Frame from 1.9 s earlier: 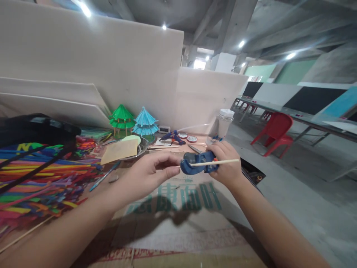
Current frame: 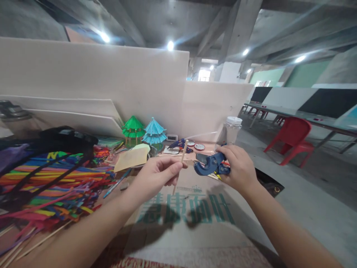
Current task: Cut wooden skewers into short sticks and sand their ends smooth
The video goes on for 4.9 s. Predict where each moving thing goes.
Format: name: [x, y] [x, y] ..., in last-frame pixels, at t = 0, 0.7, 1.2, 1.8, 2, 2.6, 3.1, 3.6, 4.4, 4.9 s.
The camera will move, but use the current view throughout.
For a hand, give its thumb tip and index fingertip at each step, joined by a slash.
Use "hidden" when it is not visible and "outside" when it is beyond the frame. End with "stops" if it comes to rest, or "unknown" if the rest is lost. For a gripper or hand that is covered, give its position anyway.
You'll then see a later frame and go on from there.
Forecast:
blue pipe cutter: [211, 165] [209, 165] [237, 148] [233, 149] [236, 148] [242, 145] [244, 142] [206, 175] [212, 194] [212, 194]
wooden stick: [180, 166] [181, 166] [199, 169] [196, 174] [197, 172] [197, 168] [202, 154] [217, 179] [238, 230] [238, 234]
left hand: [187, 163]/[184, 171] [186, 161]/[184, 172] [186, 169]/[184, 180] [187, 176]/[194, 175] [184, 176]/[194, 158] [185, 173]/[191, 164] [178, 162]/[180, 164] [186, 175]/[188, 179] [193, 198]/[193, 206] [194, 200]/[192, 208]
right hand: [218, 166]/[214, 151] [218, 166]/[213, 151] [212, 161]/[211, 163] [206, 164]/[208, 163] [210, 162]/[210, 159] [213, 162]/[212, 158] [223, 153]/[225, 148] [211, 171]/[208, 156] [212, 170]/[215, 169] [212, 170]/[215, 168]

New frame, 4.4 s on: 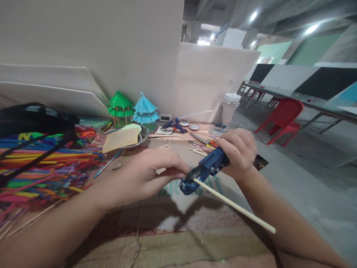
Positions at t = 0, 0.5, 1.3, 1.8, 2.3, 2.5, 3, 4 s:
blue pipe cutter: [205, 170] [204, 170] [206, 176] [207, 176] [199, 171] [193, 175] [189, 167] [239, 124]
wooden stick: [229, 203] [229, 207] [229, 227] [232, 228] [221, 180] [210, 166] [185, 165] hidden
left hand: [184, 174]/[184, 182] [186, 177]/[183, 184] [181, 181]/[186, 189] [185, 185]/[185, 190] [175, 177]/[205, 153] [171, 181]/[212, 165] [181, 184]/[200, 151] [190, 149]/[193, 151]
right hand: [206, 147]/[210, 145] [206, 147]/[210, 145] [210, 146]/[216, 150] [207, 151]/[215, 154] [200, 158]/[202, 151] [197, 163]/[195, 157] [189, 170]/[188, 165] [228, 131]/[228, 126]

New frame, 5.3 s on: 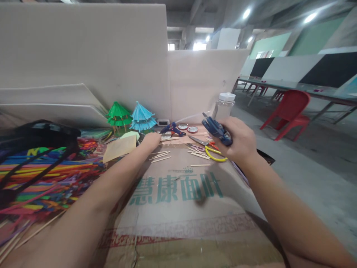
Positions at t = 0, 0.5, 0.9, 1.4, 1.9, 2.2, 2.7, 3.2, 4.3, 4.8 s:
blue pipe cutter: [216, 130] [208, 136] [197, 145] [193, 152] [191, 153] [194, 148] [234, 122] [232, 123] [202, 143] [202, 139]
wooden stick: hidden [169, 121] [182, 131] [194, 145] [197, 152] [187, 136] [186, 149] [187, 151] [164, 129] [159, 143]
right hand: [212, 135]/[213, 128] [206, 142]/[206, 128] [201, 148]/[197, 131] [199, 152]/[193, 135] [199, 152]/[192, 138] [202, 148]/[198, 134] [201, 137]/[203, 137] [196, 145]/[197, 141] [199, 148]/[195, 134] [198, 144]/[196, 131]

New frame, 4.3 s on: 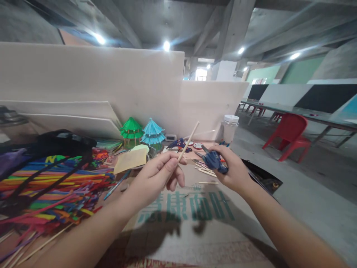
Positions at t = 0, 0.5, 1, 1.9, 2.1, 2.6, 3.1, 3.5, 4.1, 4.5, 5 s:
blue pipe cutter: [214, 161] [213, 157] [212, 156] [208, 159] [206, 166] [207, 180] [210, 184] [212, 187] [215, 195] [216, 198] [218, 202]
wooden stick: [186, 147] [178, 158] [179, 157] [190, 151] [205, 160] [226, 196] [232, 205] [235, 211] [239, 232] [243, 243] [248, 255]
left hand: [181, 157]/[184, 165] [184, 158]/[181, 156] [184, 158]/[183, 158] [186, 164]/[189, 164] [184, 165]/[192, 168] [189, 182]/[200, 188] [190, 186]/[198, 197] [191, 188]/[198, 199] [195, 198]/[200, 205] [194, 200]/[201, 210] [196, 204]/[203, 215]
right hand: [211, 165]/[207, 152] [209, 162]/[207, 149] [209, 162]/[206, 149] [211, 164]/[206, 150] [212, 168]/[206, 152] [212, 171]/[209, 161] [217, 167]/[213, 162] [213, 168]/[213, 164] [214, 169]/[221, 172] stops

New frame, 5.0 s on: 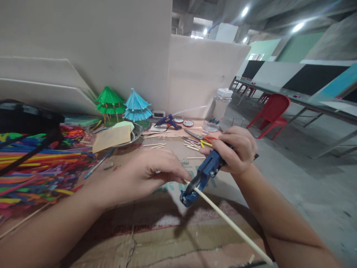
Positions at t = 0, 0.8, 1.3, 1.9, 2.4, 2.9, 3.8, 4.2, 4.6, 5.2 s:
blue pipe cutter: [204, 175] [202, 172] [203, 174] [193, 151] [196, 134] [246, 103] [320, 89] [281, 106] [263, 117] [248, 116]
wooden stick: [229, 221] [229, 215] [235, 220] [205, 144] [173, 142] hidden hidden [166, 129] hidden hidden
left hand: [181, 178]/[188, 188] [181, 176]/[187, 185] [183, 178]/[189, 187] [176, 159]/[182, 164] [173, 146]/[174, 148] [176, 135]/[174, 132] [196, 113]/[196, 120] [173, 132]/[174, 130] [162, 132]/[164, 131] [159, 134]/[157, 130]
right hand: [203, 146]/[210, 146] [201, 148]/[207, 145] [200, 150]/[207, 146] [197, 146]/[191, 139] [192, 138]/[193, 136] [229, 113]/[228, 118] [261, 108]/[253, 109] [245, 115]/[245, 117] [237, 123]/[239, 115] [235, 123]/[235, 114]

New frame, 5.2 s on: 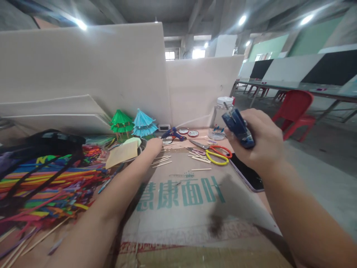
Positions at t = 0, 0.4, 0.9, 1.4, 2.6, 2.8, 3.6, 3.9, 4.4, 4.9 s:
blue pipe cutter: [238, 127] [238, 127] [207, 140] [197, 146] [192, 158] [192, 166] [196, 175] [196, 174] [196, 178] [199, 180]
wooden stick: hidden hidden [162, 133] [176, 129] [199, 162] [206, 185] [210, 209] [210, 204] [212, 216] [217, 224]
left hand: [164, 147]/[162, 143] [167, 144]/[165, 141] [164, 143]/[167, 146] [157, 144]/[162, 151] [170, 161]/[173, 169] [169, 166]/[170, 177] [174, 179]/[176, 187] [173, 179]/[176, 186] [173, 182]/[177, 189] [173, 184]/[176, 192]
right hand: [227, 134]/[226, 126] [228, 134]/[226, 126] [205, 146]/[201, 132] [202, 150]/[197, 137] [201, 155]/[196, 138] [201, 154]/[197, 140] [201, 149]/[203, 149] [201, 150]/[201, 147] [201, 150]/[201, 150] [202, 152]/[204, 152]

